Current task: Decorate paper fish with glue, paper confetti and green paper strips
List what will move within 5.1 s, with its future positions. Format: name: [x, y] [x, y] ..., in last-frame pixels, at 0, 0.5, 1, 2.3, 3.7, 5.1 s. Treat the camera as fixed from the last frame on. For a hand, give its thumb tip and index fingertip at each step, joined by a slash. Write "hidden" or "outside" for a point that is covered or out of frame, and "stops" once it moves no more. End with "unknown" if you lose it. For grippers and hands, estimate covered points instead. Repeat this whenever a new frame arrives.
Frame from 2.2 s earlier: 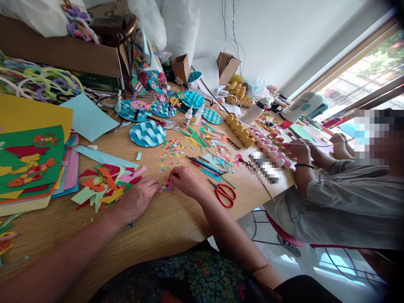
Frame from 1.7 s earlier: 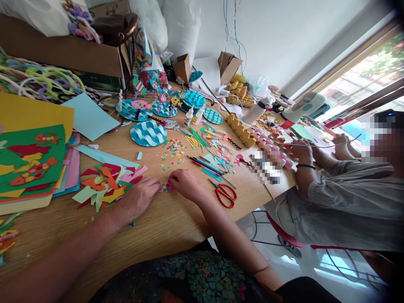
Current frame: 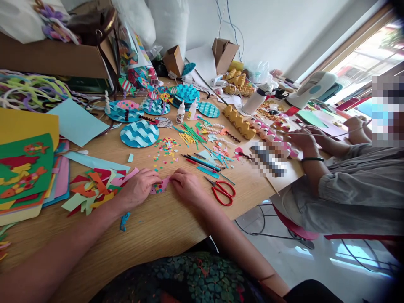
pink paper fish with dots: [160, 186] [160, 186] [159, 186] [155, 188] [157, 185] [144, 190]
left hand: [150, 182]/[162, 185] [153, 181]/[162, 185] [145, 183]/[158, 186] [143, 193]/[156, 194] [140, 193]/[156, 193] [143, 181]/[145, 181]
right hand: [174, 180]/[168, 183] [174, 180]/[168, 182] [174, 180]/[168, 181] [165, 180]/[161, 184] [155, 156]/[155, 157] [144, 182]/[146, 182]

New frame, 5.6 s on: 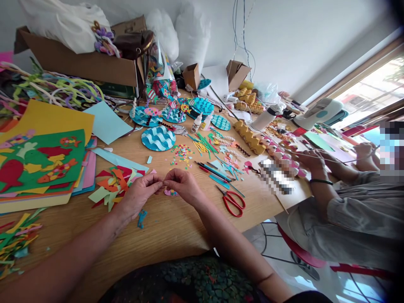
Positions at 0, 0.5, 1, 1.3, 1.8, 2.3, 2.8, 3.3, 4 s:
left hand: [166, 183]/[165, 184] [162, 186]/[164, 185] [161, 189]/[168, 192] [161, 190]/[169, 192] [162, 190]/[168, 192] [161, 190]/[168, 192] [161, 189]/[167, 191] [162, 189]/[167, 191] [166, 174]/[166, 173]
right hand: [163, 183]/[166, 184] [173, 165]/[171, 166] [179, 166]/[176, 167] [179, 171]/[176, 173] [180, 171]/[177, 172] [181, 170]/[179, 172] [180, 171]/[177, 173] [180, 170]/[178, 173] [183, 169]/[178, 170]

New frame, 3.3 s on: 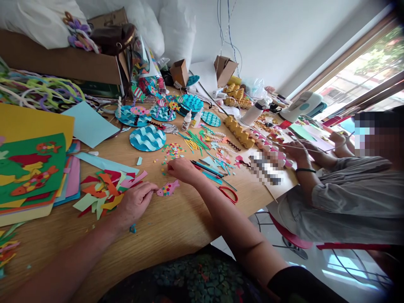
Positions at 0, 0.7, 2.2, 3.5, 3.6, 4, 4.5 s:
left hand: [153, 190]/[159, 192] [157, 175]/[157, 174] [161, 179]/[161, 180] [161, 188]/[163, 191] stops
right hand: [171, 170]/[170, 173] [174, 168]/[170, 170] [158, 179]/[163, 180] [175, 190]/[172, 192] stops

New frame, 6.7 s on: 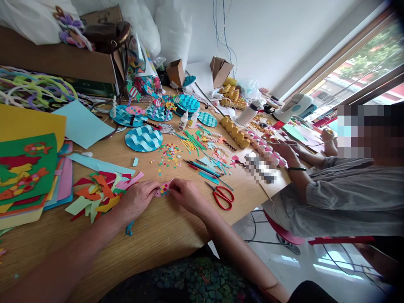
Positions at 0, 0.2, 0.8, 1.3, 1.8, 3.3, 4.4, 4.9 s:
left hand: [157, 189]/[161, 191] [157, 189]/[161, 192] [156, 188]/[160, 191] [157, 186]/[160, 188] [156, 186]/[160, 188] [160, 184]/[158, 185] [157, 181]/[158, 183] [161, 184]/[159, 187]
right hand: [173, 190]/[169, 191] [182, 178]/[178, 180] [178, 167]/[175, 168] [178, 167]/[175, 168] [179, 167]/[176, 168] [155, 186]/[160, 184] [157, 180]/[159, 183] [163, 185]/[161, 187]

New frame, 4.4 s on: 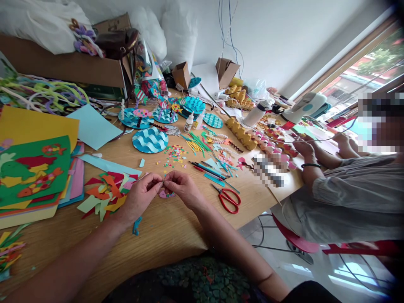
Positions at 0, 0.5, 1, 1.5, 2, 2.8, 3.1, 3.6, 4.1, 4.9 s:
left hand: [163, 183]/[163, 184] [166, 185]/[165, 188] [164, 189]/[167, 190] [163, 190]/[168, 190] [162, 188]/[168, 189] [163, 189]/[168, 191] [163, 190]/[168, 192] [162, 189]/[168, 191] [163, 189]/[168, 191] [163, 187]/[177, 186]
right hand: [162, 182]/[165, 184] [168, 186]/[167, 188] [180, 187]/[176, 189] [176, 189]/[174, 191] [176, 188]/[175, 190] [177, 188]/[175, 190] [181, 186]/[177, 186] [177, 189]/[173, 190] [178, 187]/[174, 189] [185, 188]/[176, 188]

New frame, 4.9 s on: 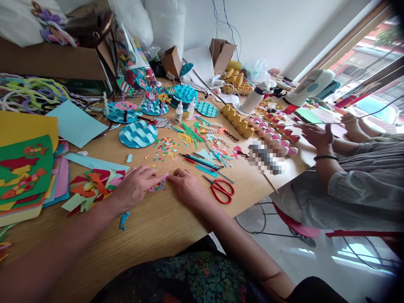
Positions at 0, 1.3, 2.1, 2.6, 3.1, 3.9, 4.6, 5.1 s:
left hand: [150, 182]/[166, 180] [152, 182]/[165, 183] [143, 192]/[158, 191] [141, 192]/[155, 192] [141, 192]/[156, 192] [155, 174]/[157, 172] [157, 173]/[160, 174] [162, 174]/[161, 174]
right hand: [174, 182]/[166, 181] [173, 182]/[166, 180] [188, 175]/[182, 173] [187, 167]/[186, 170] [176, 159]/[172, 159] [159, 169]/[159, 172] [160, 172]/[157, 175] [160, 173]/[164, 175]

